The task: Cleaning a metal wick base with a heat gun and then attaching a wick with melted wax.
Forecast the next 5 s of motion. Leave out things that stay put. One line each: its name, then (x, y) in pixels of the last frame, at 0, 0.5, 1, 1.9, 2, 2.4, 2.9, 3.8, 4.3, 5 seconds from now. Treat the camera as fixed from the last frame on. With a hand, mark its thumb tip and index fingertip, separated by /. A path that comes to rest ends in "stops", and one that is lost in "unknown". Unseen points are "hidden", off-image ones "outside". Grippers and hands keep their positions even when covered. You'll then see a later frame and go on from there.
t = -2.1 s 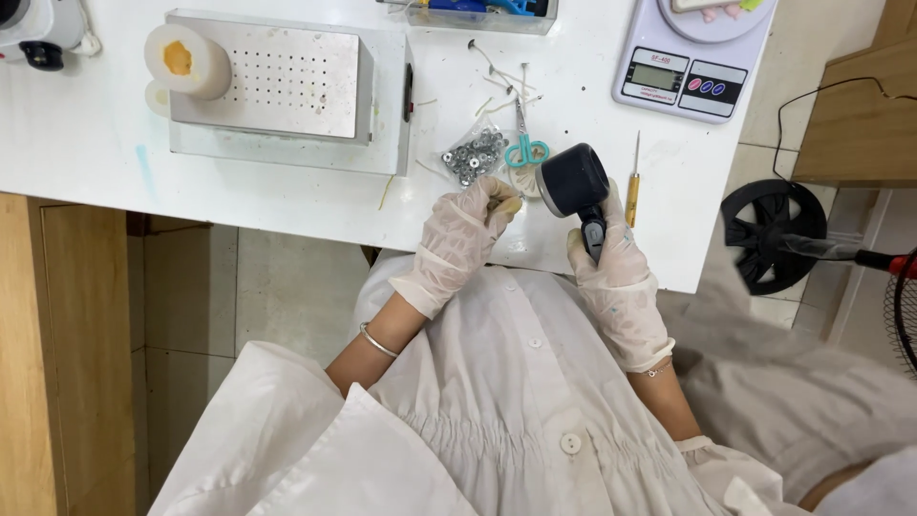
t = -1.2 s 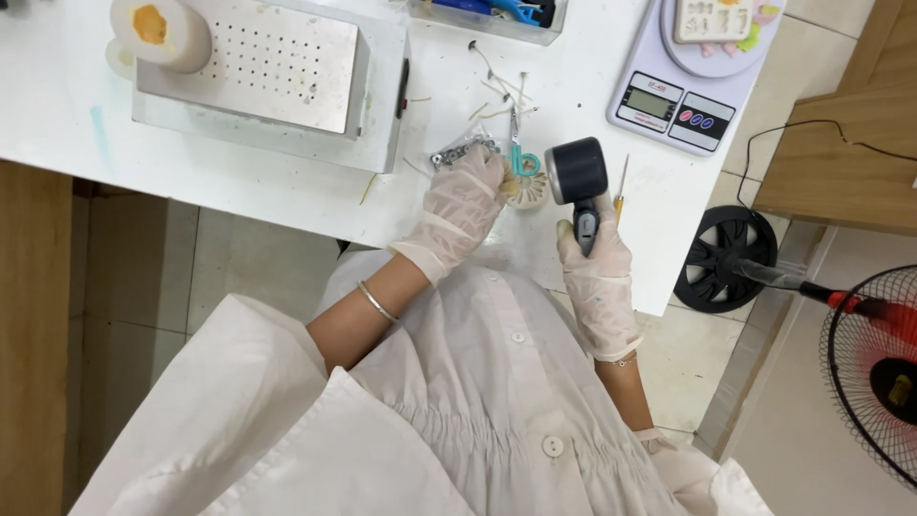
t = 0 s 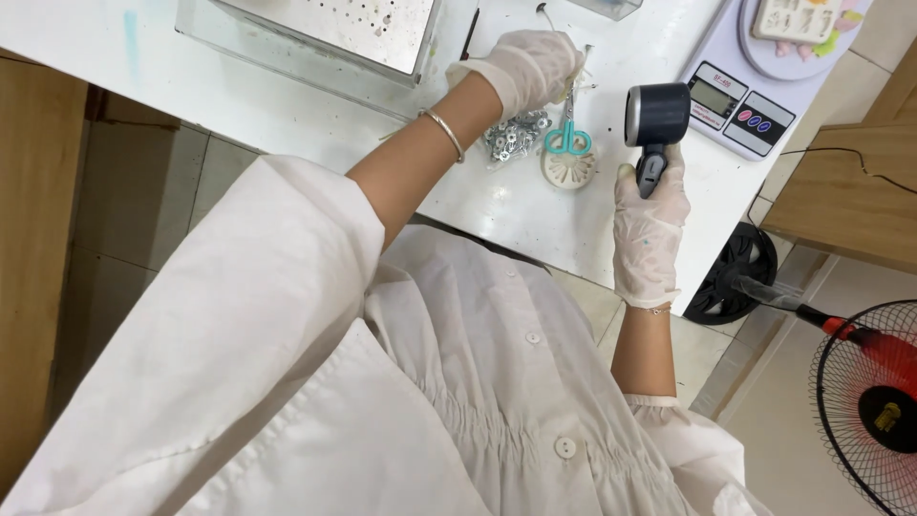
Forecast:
black handheld heat gun: (656, 125) (642, 121) (641, 131) (628, 135) (634, 136) (655, 133) stops
left hand: (557, 80)/(567, 67) (545, 82)/(557, 70) (542, 45)/(558, 35) (452, 145)/(453, 137) (454, 152)/(458, 147) (514, 166)/(509, 157) (513, 170)/(511, 153) (512, 169)/(506, 157) (400, 140)/(400, 130) outside
right hand: (623, 168)/(663, 131) (614, 163)/(650, 128) (608, 163)/(653, 139) (604, 184)/(673, 140) (616, 167)/(675, 122) (554, 108)/(557, 106) (547, 111)/(551, 96) (574, 84)/(579, 87) (418, 96)/(439, 92) outside

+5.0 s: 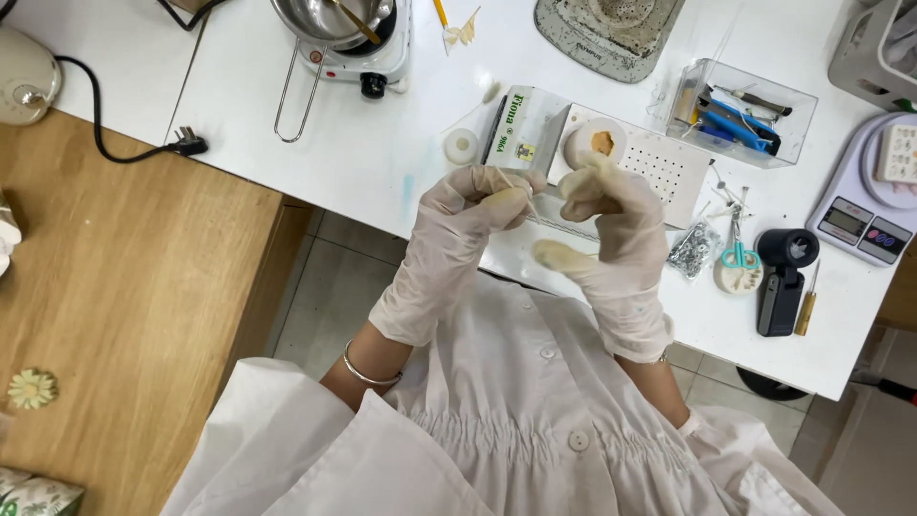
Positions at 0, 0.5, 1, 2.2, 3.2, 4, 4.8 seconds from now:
small metal wick base: hidden hidden (521, 174) (524, 161) (533, 179) hidden (563, 216)
short white candle wick: (519, 193) (562, 174) (549, 171) (557, 175) (541, 184) (559, 221) (539, 207)
left hand: (519, 195)/(514, 200) (528, 204)/(525, 181) (520, 186)/(512, 154) (510, 163)/(535, 148) (533, 187)/(548, 164) (524, 194)/(535, 188) (500, 190)/(526, 188)
right hand: (546, 239)/(581, 168) (602, 192)/(609, 159) (582, 195)/(596, 180) (606, 200)/(589, 183) (552, 198)/(570, 187) (527, 205)/(555, 161) (554, 224)/(572, 209)

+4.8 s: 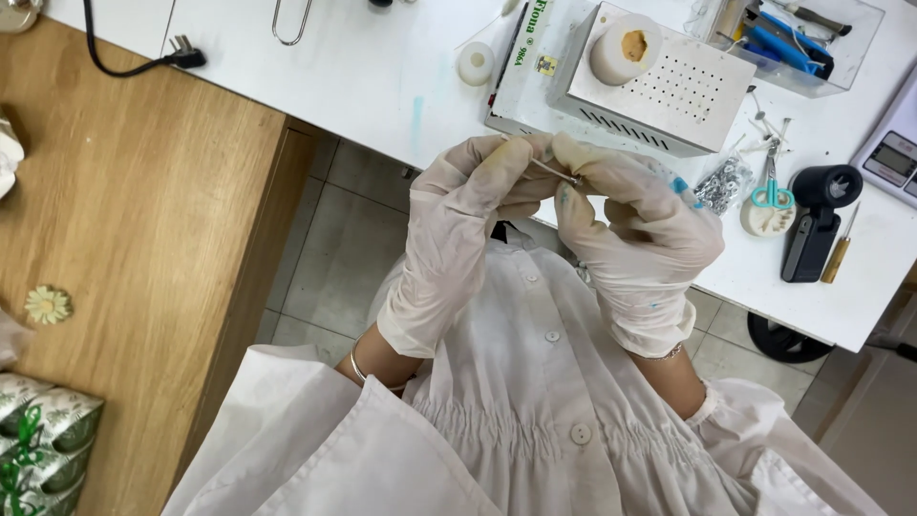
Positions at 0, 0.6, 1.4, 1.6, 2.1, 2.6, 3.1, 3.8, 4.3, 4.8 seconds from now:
small metal wick base: (576, 181) (561, 169) (412, 21) (401, 13) outside outside outside (405, 2) (401, 0) (413, 22)
short white candle wick: (550, 169) (533, 163) outside outside outside outside outside outside outside outside
left hand: (508, 147)/(538, 147) (486, 151)/(518, 144) (406, 16)/(428, 32) (396, 6)/(412, 19) outside/(394, 8) outside/(390, 6) outside (392, 33)/outside (395, 29)/outside (400, 39)/outside
right hand: (566, 189)/(588, 173) (555, 177)/(572, 165) (406, 13)/outside outside outside outside outside (415, 20)/(426, 17) (406, 18)/(431, 8) (429, 44)/(446, 39)

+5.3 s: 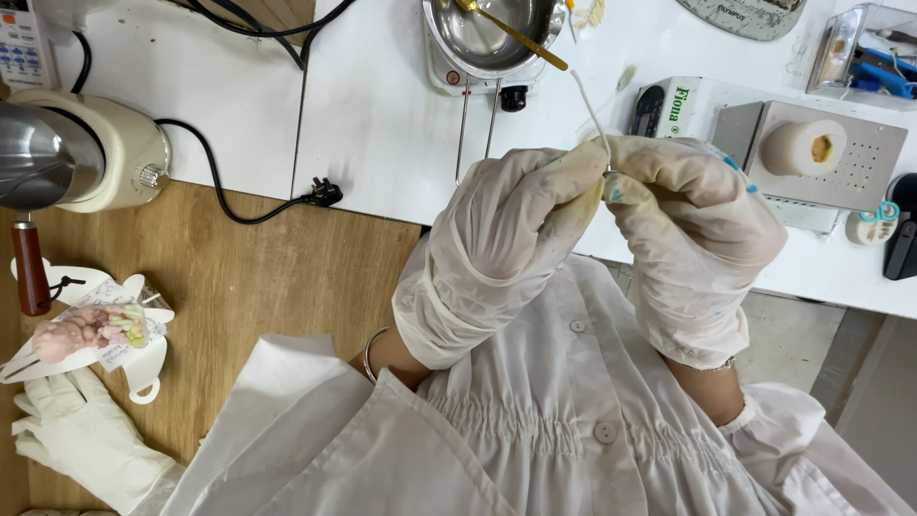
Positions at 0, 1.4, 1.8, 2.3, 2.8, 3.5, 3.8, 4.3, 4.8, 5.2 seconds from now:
small metal wick base: (608, 172) (603, 167) (610, 163) (618, 162) (625, 179) (619, 179) (476, 127) (431, 79) (446, 73) (459, 40)
short white candle wick: (592, 118) (587, 126) (595, 117) (595, 125) (592, 142) (612, 138) (435, 138) (396, 100) hidden hidden
long gold spoon: (516, 33) (516, 33) (516, 33) (516, 33) (516, 33) (516, 33) (516, 33) outside (549, 37) (587, 13)
left hand: (595, 191)/(597, 155) (590, 199)/(589, 173) (598, 196)/(601, 165) (599, 170)/(600, 159) (601, 186)/(604, 178) (600, 194)/(594, 164) (475, 133)/(463, 133) (425, 87)/(424, 91) (434, 75)/(428, 71) (455, 55)/(451, 54)
right hand: (619, 189)/(639, 186) (618, 187)/(624, 177) (630, 183)/(628, 175) (645, 176)/(643, 169) (641, 144)/(612, 145) (634, 143)/(618, 152) (594, 120)/(584, 105) outside (602, 31)/(576, 37) (683, 35)/(650, 39)

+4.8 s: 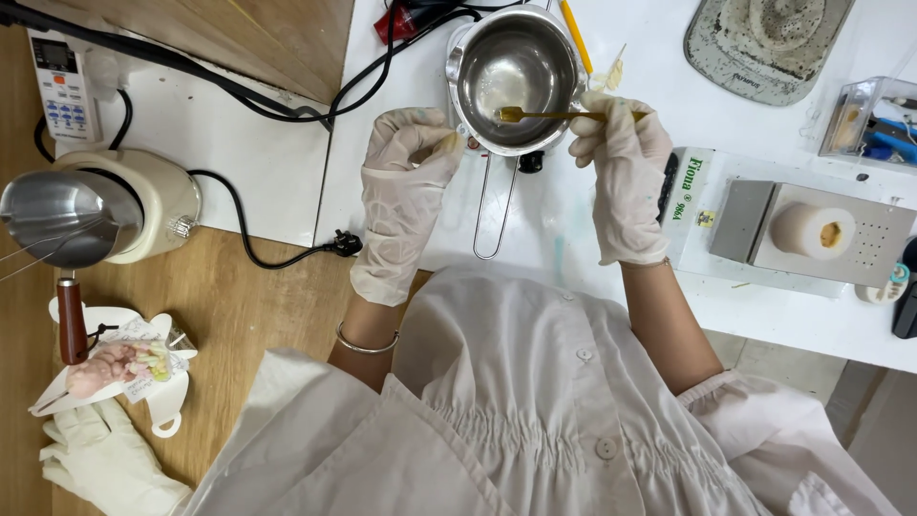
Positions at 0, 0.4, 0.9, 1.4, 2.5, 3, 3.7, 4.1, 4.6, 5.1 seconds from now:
black handheld heat gun: (908, 290) (908, 290) (908, 290) (908, 290) (908, 290) (908, 290) outside outside outside outside
small metal wick base: (471, 142) (485, 114) (494, 124) (493, 120) (748, 317) (900, 358) outside outside outside outside
short white candle wick: hidden hidden hidden hidden (725, 321) (875, 358) hidden hidden hidden hidden
long gold spoon: (570, 115) (610, 125) (603, 136) (563, 101) (586, 175) hidden hidden hidden hidden hidden
left hand: (460, 143)/(455, 140) (481, 127)/(477, 125) (488, 128)/(485, 127) (486, 132)/(485, 132) (741, 362)/(752, 309) (891, 369)/(898, 358) outside outside outside outside
right hand: (619, 104)/(594, 105) (700, 132)/(668, 128) (684, 155)/(658, 143) (600, 114)/(589, 97) (727, 318)/(744, 317) (915, 371)/outside outside/(898, 293) outside outside outside

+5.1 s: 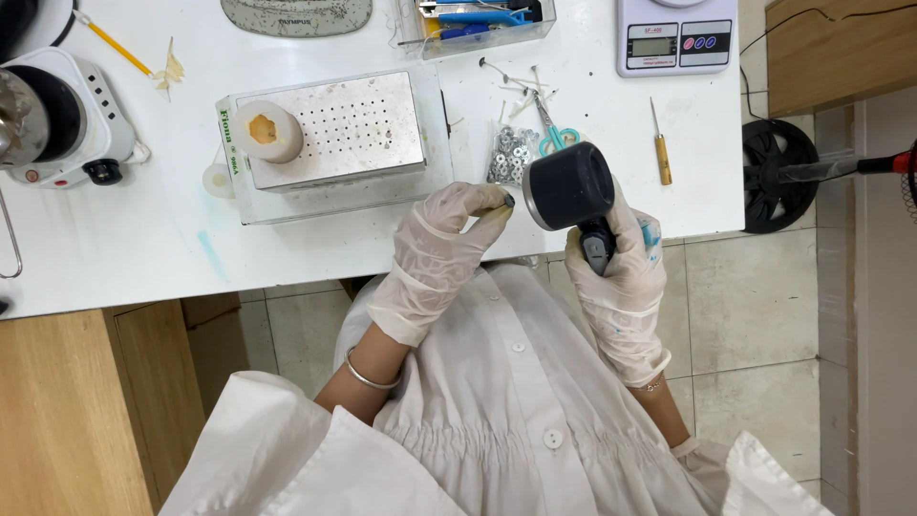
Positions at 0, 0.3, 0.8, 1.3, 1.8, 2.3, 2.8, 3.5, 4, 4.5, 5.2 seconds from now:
black handheld heat gun: (573, 195) (567, 199) (561, 201) (560, 198) (566, 197) (557, 201) (552, 203) (565, 195) (555, 196) (558, 196) (466, 226)
small metal wick base: (509, 201) (508, 200) (507, 201) (505, 202) (502, 197) (499, 198) (499, 200) (497, 189) (501, 196) (492, 212) (405, 244)
short white candle wick: hidden hidden hidden hidden hidden hidden (469, 217) hidden hidden hidden (397, 246)
left hand: (502, 215)/(503, 200) (506, 216)/(502, 203) (503, 217)/(502, 206) (501, 215)/(498, 206) (499, 211)/(492, 202) (496, 211)/(493, 198) (495, 212)/(490, 203) (494, 211)/(496, 200) (496, 215)/(496, 200) (490, 221)/(478, 208) (401, 253)/(380, 247)
right hand: (573, 238)/(603, 183) (570, 240)/(600, 185) (567, 244)/(594, 185) (567, 242)/(593, 180) (568, 239)/(600, 180) (565, 240)/(591, 182) (560, 246)/(588, 187) (568, 237)/(597, 182) (558, 238)/(585, 182) (558, 239)/(583, 186) (464, 274)/(482, 224)

